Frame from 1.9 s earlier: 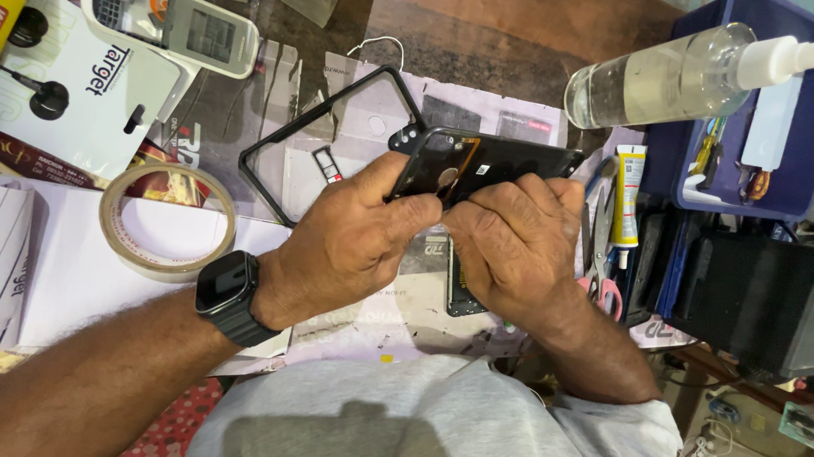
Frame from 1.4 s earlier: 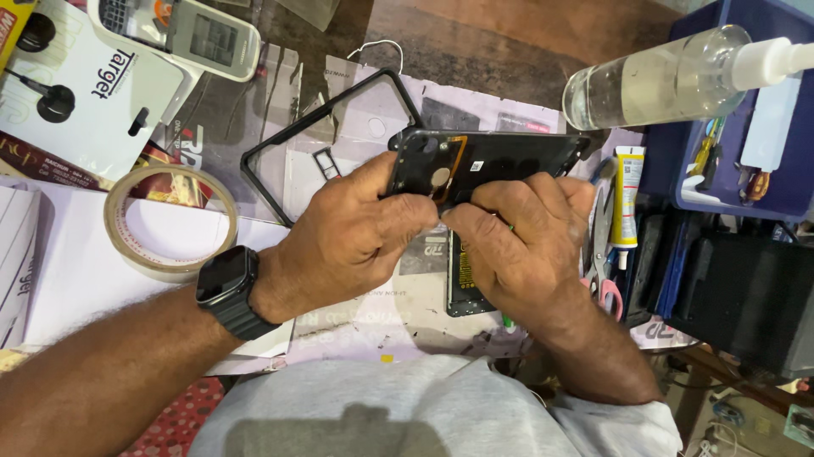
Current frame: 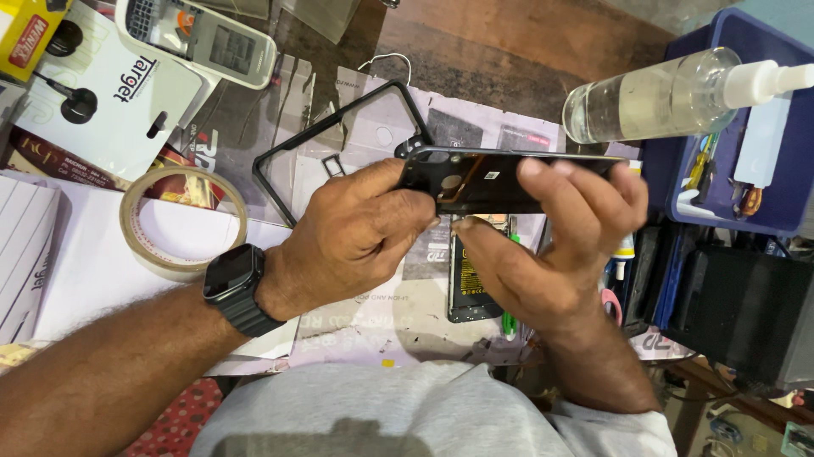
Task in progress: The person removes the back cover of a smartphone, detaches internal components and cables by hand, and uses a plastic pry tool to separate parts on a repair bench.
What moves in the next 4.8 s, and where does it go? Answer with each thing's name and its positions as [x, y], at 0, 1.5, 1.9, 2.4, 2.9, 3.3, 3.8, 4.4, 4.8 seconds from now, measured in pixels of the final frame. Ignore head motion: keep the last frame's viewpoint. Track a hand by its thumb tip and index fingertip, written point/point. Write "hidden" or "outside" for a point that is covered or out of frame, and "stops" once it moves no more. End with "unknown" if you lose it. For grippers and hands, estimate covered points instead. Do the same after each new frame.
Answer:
black phone back cover: [509, 183] [493, 178] [444, 204] [441, 213] [436, 201] [435, 209] [423, 239] [428, 243] [428, 249]
left hand: [418, 217]/[426, 216] [431, 239]/[455, 205] [446, 246]/[441, 206] [445, 227]/[424, 183] [440, 217]/[421, 179] [437, 229]/[411, 189] [407, 249]/[416, 238] [417, 251]/[419, 240] [414, 249]/[418, 240]
right hand: [454, 227]/[469, 233] [463, 244]/[465, 227] [479, 273]/[473, 248] [480, 259]/[472, 234] [468, 239]/[468, 226] [464, 244]/[464, 231] [442, 255]/[431, 246] [439, 257]/[433, 247] [439, 257]/[437, 255]

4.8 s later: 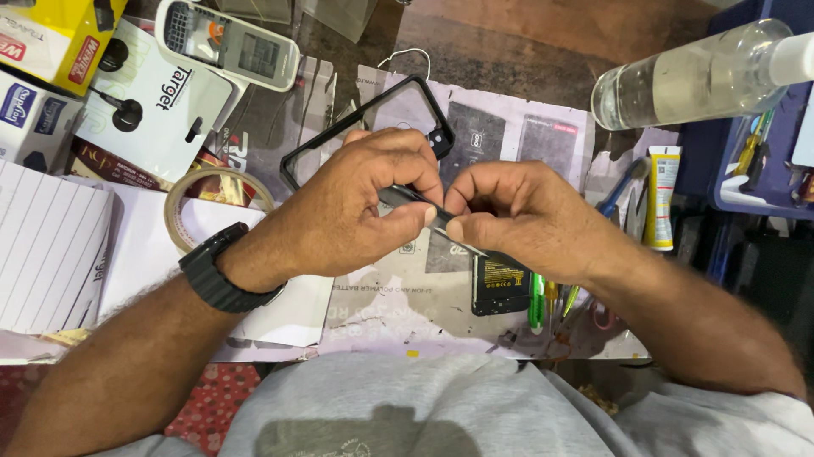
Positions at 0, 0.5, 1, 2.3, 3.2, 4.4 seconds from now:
black phone back cover: [440, 221] [437, 225] [439, 227] [439, 231] stops
left hand: [424, 219]/[428, 210] [425, 221]/[426, 212] [422, 223]/[427, 220] [424, 226]/[427, 217] [416, 228]/[422, 219] [427, 244]/[433, 235]
right hand: [453, 230]/[451, 229] [447, 234]/[445, 228] [454, 241]/[445, 234] [454, 250]/[444, 241] [453, 255]/[439, 241] [447, 257]/[448, 245]

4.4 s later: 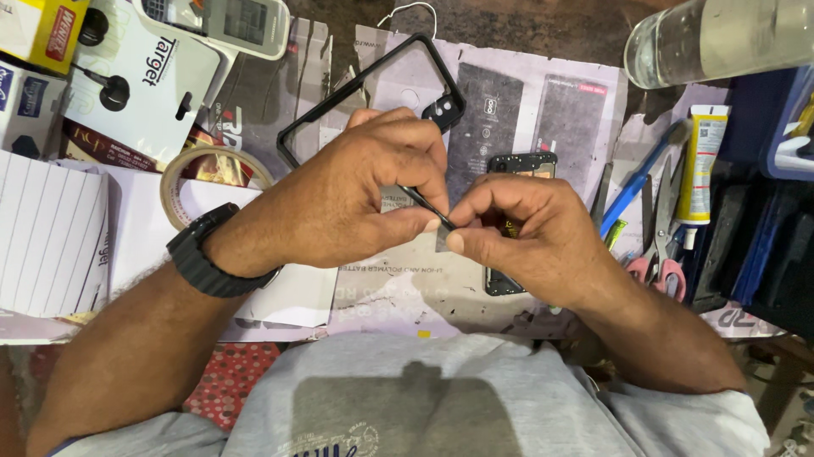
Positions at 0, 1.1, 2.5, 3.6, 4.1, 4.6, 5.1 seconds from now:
black phone back cover: [445, 222] [454, 241] [452, 241] [456, 247] [456, 248] [462, 243] [470, 215]
left hand: [430, 231]/[437, 221] [431, 234]/[433, 222] [430, 235]/[428, 223] [435, 234]/[436, 223] [435, 231]/[436, 219] [434, 222]/[435, 211] [430, 212]/[431, 196]
right hand: [455, 242]/[456, 229] [461, 213]/[450, 232] [462, 210]/[452, 230] [455, 222]/[449, 229] [456, 223]/[451, 230] [458, 217]/[457, 225] [508, 192]/[497, 202]

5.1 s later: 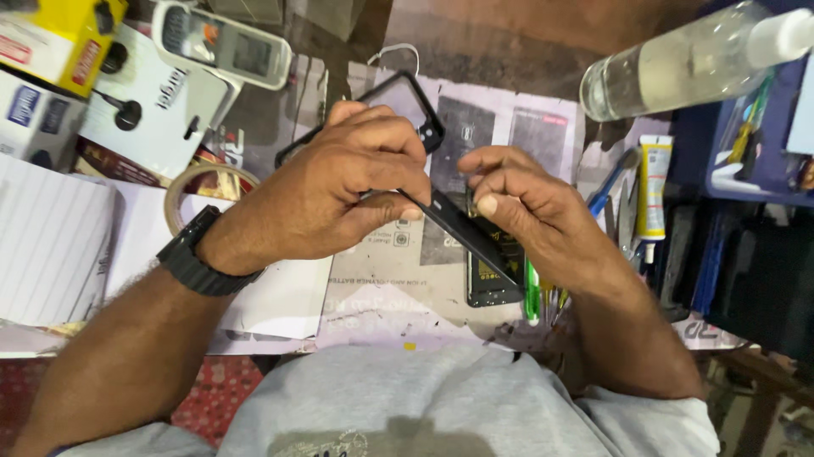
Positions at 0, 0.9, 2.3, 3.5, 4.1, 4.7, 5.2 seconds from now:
black phone back cover: [452, 222] [491, 189] [469, 184] [467, 190] [466, 189] [470, 189] [452, 193]
left hand: [416, 221]/[416, 206] [427, 226]/[430, 161] [374, 143]/[412, 138] [398, 151]/[415, 143] [395, 150]/[416, 144] [379, 153]/[416, 144] [400, 250]/[428, 105]
right hand: [485, 203]/[476, 213] [548, 198]/[533, 212] [488, 220]/[492, 216] [489, 220]/[491, 220] [484, 222]/[494, 222] [480, 219]/[498, 219] [495, 209]/[494, 209]

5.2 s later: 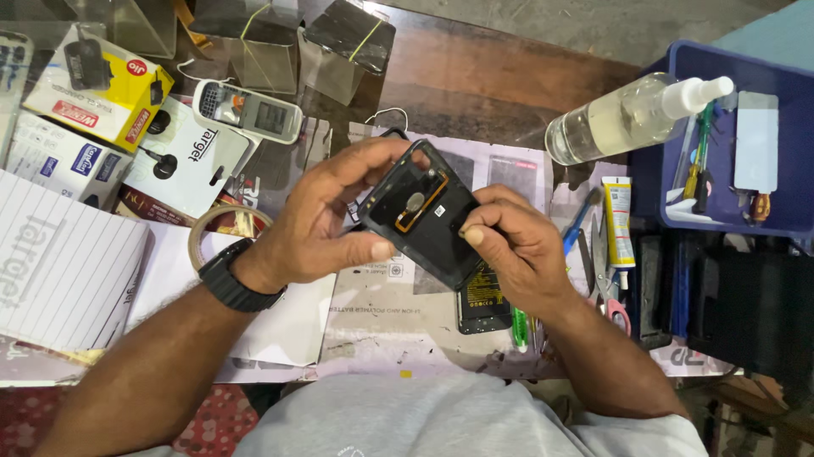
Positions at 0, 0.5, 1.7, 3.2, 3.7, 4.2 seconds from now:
black phone back cover: [430, 216] [413, 227] [358, 231] [375, 224] [369, 223] [396, 225]
left hand: [388, 254]/[407, 147] [376, 254]/[403, 136] [349, 166]/[395, 152] [364, 194]/[371, 141] [368, 179]/[378, 138] [380, 182]/[408, 159]
right hand: [468, 232]/[468, 234] [453, 240]/[448, 248] [421, 247]/[419, 238] [397, 193]/[408, 200] [423, 189]/[421, 194] [553, 280]/[566, 264]

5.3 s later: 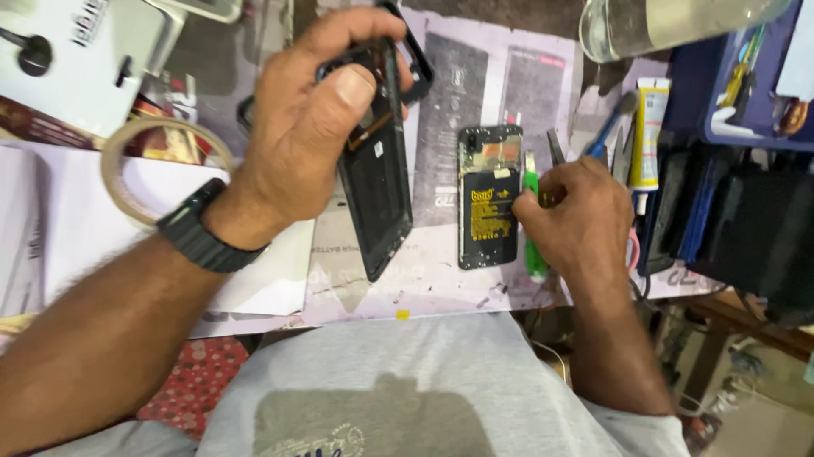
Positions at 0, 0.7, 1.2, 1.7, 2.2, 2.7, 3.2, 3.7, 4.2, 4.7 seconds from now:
black phone back cover: [375, 165] [362, 180] [366, 174] [375, 172] [370, 175] [370, 174] [361, 179] [367, 194] stops
green utility knife: [530, 218] [452, 187] [422, 165] [447, 164] [437, 155] [421, 169] [484, 217] [547, 200] [526, 159] [518, 131]
left hand: [350, 85]/[392, 46] [349, 80]/[399, 56] [375, 88]/[388, 60] [352, 60]/[382, 50] [324, 51]/[379, 62] [354, 73]/[386, 58] [321, 47]/[390, 57] [354, 71]/[414, 86] [364, 76]/[409, 98] [363, 83]/[407, 103]
right hand: [531, 196]/[546, 192] [470, 209]/[455, 174] [443, 189]/[419, 153] [446, 191]/[415, 148] [453, 179]/[436, 139] [443, 196]/[418, 151] [476, 196]/[462, 153] [476, 189]/[454, 153] [474, 168]/[440, 151] [476, 153]/[444, 137]

